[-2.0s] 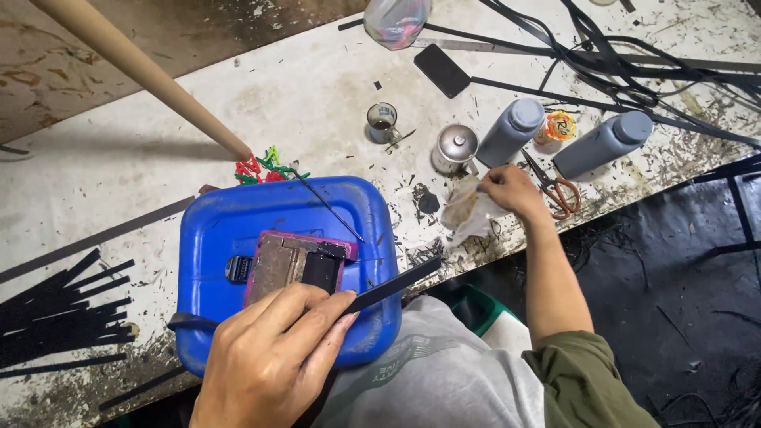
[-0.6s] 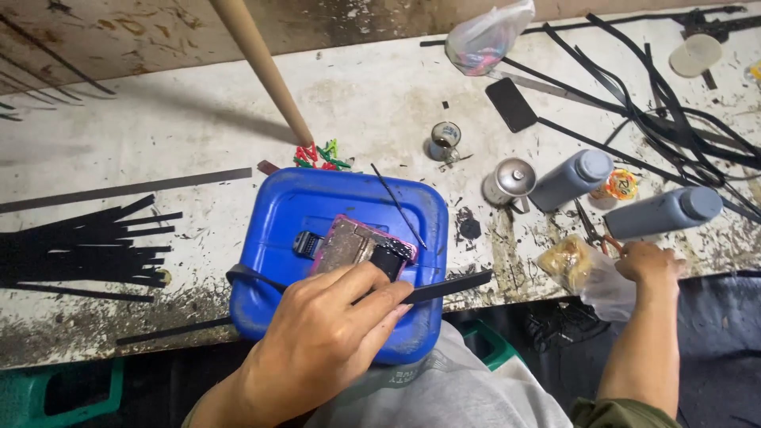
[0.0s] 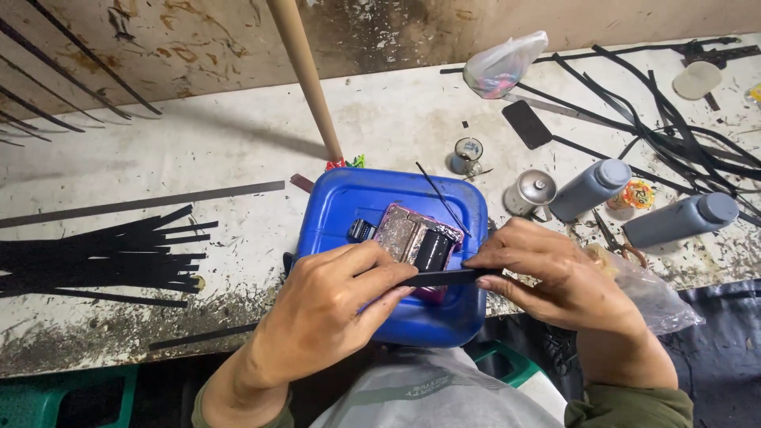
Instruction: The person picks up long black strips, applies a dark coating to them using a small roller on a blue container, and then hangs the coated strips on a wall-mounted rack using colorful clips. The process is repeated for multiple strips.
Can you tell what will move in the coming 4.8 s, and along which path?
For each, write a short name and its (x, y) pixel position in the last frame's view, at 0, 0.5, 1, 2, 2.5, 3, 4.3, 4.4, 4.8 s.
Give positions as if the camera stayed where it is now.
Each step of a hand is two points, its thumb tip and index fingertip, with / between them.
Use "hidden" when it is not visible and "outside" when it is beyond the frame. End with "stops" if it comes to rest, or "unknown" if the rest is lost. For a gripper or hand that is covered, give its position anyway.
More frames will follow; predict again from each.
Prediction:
long black strip: (422, 279) (386, 255) (356, 262) (291, 355) (301, 359) (297, 329) (229, 240) (232, 236) (239, 230)
left hand: (407, 289)/(414, 273) (361, 267)/(368, 246) (325, 270)/(336, 261) (278, 366)/(282, 337) (272, 354)/(282, 340) (263, 328)/(273, 320) (342, 245)/(354, 239) (343, 240)/(354, 235) (346, 230)/(353, 232)
right hand: (483, 282)/(467, 263) (456, 242)/(440, 240) (426, 278)/(422, 261) (299, 368)/(308, 377) (320, 376)/(340, 389) (354, 358)/(355, 352) (421, 249)/(412, 240) (426, 251)/(419, 240) (428, 254)/(418, 243)

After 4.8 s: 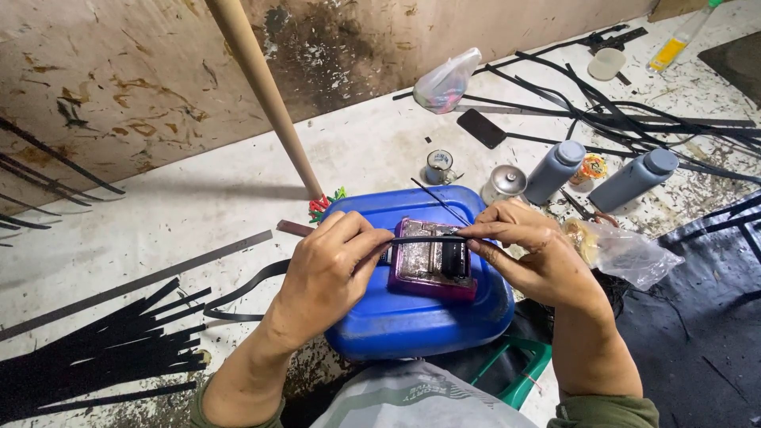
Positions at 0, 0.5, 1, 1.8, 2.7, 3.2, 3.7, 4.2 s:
long black strip: (283, 267) (290, 257) (290, 248) (301, 248) (329, 261) (326, 253) (328, 246) (340, 235)
left hand: (384, 242)/(392, 243) (384, 244)/(391, 244) (378, 243)/(386, 243) (389, 246)/(393, 247) (427, 257)/(435, 261) (414, 257)/(424, 260) (434, 259)/(444, 261) (421, 253)/(430, 260)
right hand: (468, 244)/(455, 236) (462, 248)/(451, 245) (454, 251)/(447, 251) (459, 257)/(453, 256) (460, 257)/(459, 256) (487, 257)/(488, 260) (466, 256)/(465, 256) (492, 259)/(495, 261)

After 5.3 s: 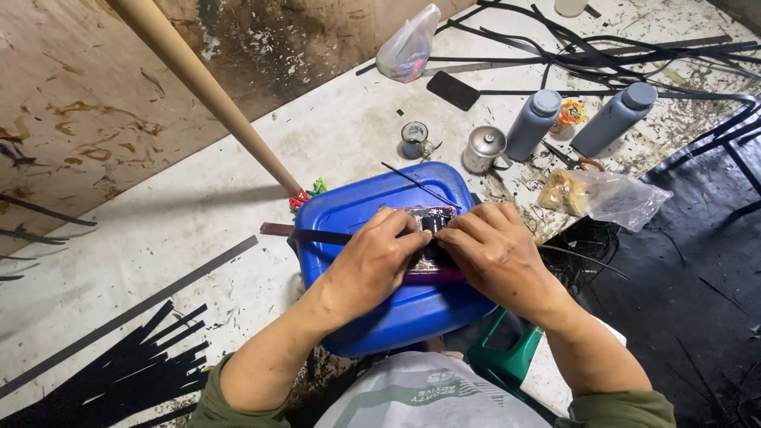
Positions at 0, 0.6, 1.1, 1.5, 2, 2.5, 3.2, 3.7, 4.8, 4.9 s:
long black strip: (327, 238) (327, 239) (331, 239) (425, 235) (414, 229) (444, 233) (438, 230) (444, 235) (454, 238) (457, 237)
left hand: (415, 246)/(423, 249) (406, 245)/(421, 246) (411, 245)/(426, 245) (397, 237)/(416, 236) (393, 228)/(401, 229) (419, 233)/(426, 240) (421, 235)/(437, 238) (412, 236)/(420, 240) (420, 239)/(427, 245) (425, 239)/(433, 244)
right hand: (445, 236)/(444, 239) (458, 237)/(458, 239) (450, 235)/(449, 237) (451, 229)/(448, 232) (434, 225)/(439, 227) (462, 227)/(465, 232) (452, 229)/(452, 233) (476, 230)/(476, 237) (484, 235)/(486, 240) (488, 236)/(490, 240)

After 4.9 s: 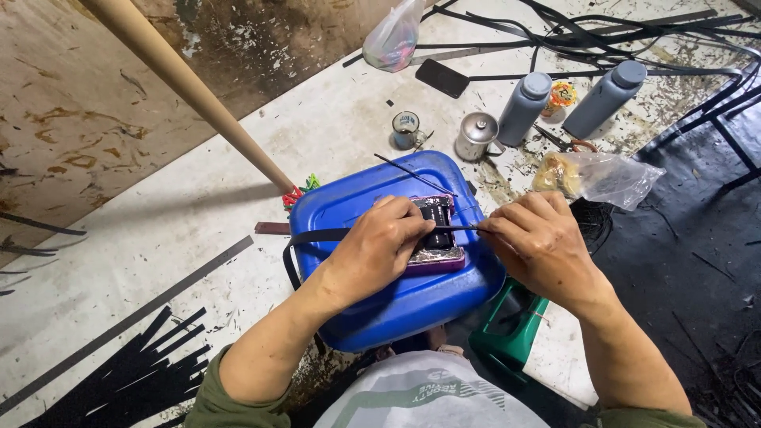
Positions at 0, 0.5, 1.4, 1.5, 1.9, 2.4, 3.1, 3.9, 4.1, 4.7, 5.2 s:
long black strip: (452, 228) (447, 230) (446, 232) (448, 232) (469, 234) (476, 235) (452, 234) (462, 233) (449, 232) (477, 236) (448, 233)
left hand: (420, 232)/(428, 236) (417, 233)/(431, 237) (422, 234)/(433, 241) (417, 236)/(429, 241) (420, 234)/(431, 239) (432, 235)/(443, 239) (413, 236)/(431, 238) (427, 235)/(443, 239) (428, 236)/(447, 239) (420, 233)/(429, 238) (431, 236)/(443, 241)
right hand: (483, 225)/(485, 229) (465, 222)/(468, 227) (460, 224)/(463, 230) (471, 225)/(475, 229) (504, 233)/(506, 236) (512, 239)/(514, 239) (471, 227)/(479, 234) (476, 236)/(480, 232) (456, 227)/(460, 231) (508, 239)/(509, 241) (453, 228)/(459, 232)

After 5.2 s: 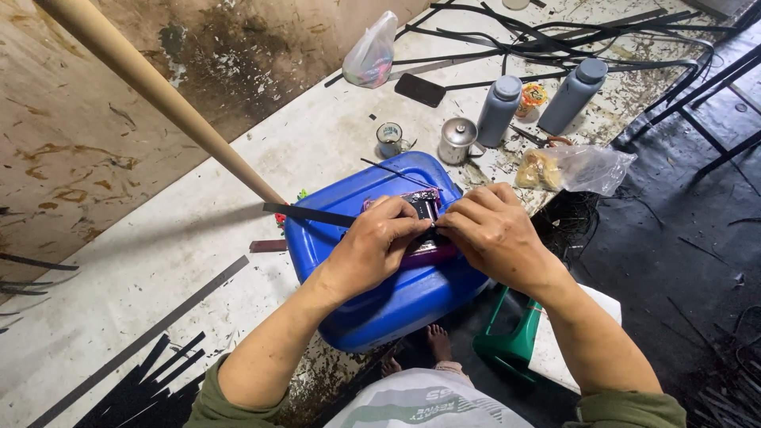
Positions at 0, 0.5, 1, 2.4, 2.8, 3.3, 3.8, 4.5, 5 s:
long black strip: (435, 226) (458, 228) (433, 225) (454, 227) (431, 226) (447, 228) (432, 225) (430, 224) (446, 225)
left hand: (420, 230)/(431, 234) (404, 231)/(418, 231) (418, 230)/(430, 233) (399, 229)/(412, 231) (410, 230)/(422, 233) (402, 229)/(417, 230) (415, 229)/(429, 231) (412, 227)/(422, 226) (429, 225)/(438, 222)
right hand: (440, 222)/(446, 224) (487, 226)/(488, 228) (439, 220)/(445, 224) (483, 225)/(485, 225) (441, 225)/(444, 224) (471, 225)/(474, 225) (437, 221)/(440, 223) (438, 221)/(442, 223) (460, 219)/(464, 224)

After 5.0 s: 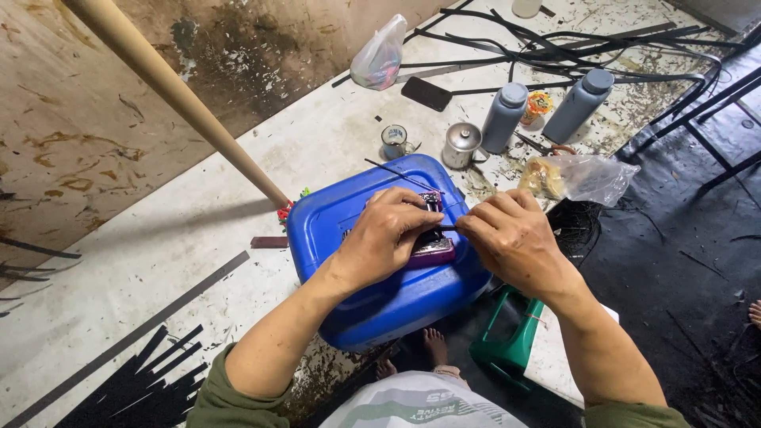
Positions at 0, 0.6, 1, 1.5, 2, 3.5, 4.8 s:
long black strip: (448, 227) (462, 226) (469, 225) (485, 225) (497, 251) outside outside
left hand: (432, 226)/(440, 223) (448, 221)/(451, 207) (453, 221)/(458, 207) (466, 219)/(476, 201) (436, 240)/(432, 232) outside outside
right hand: (463, 221)/(466, 227) (478, 221)/(485, 226) (489, 220)/(490, 225) (503, 225)/(503, 225) (516, 256)/(513, 255) outside outside

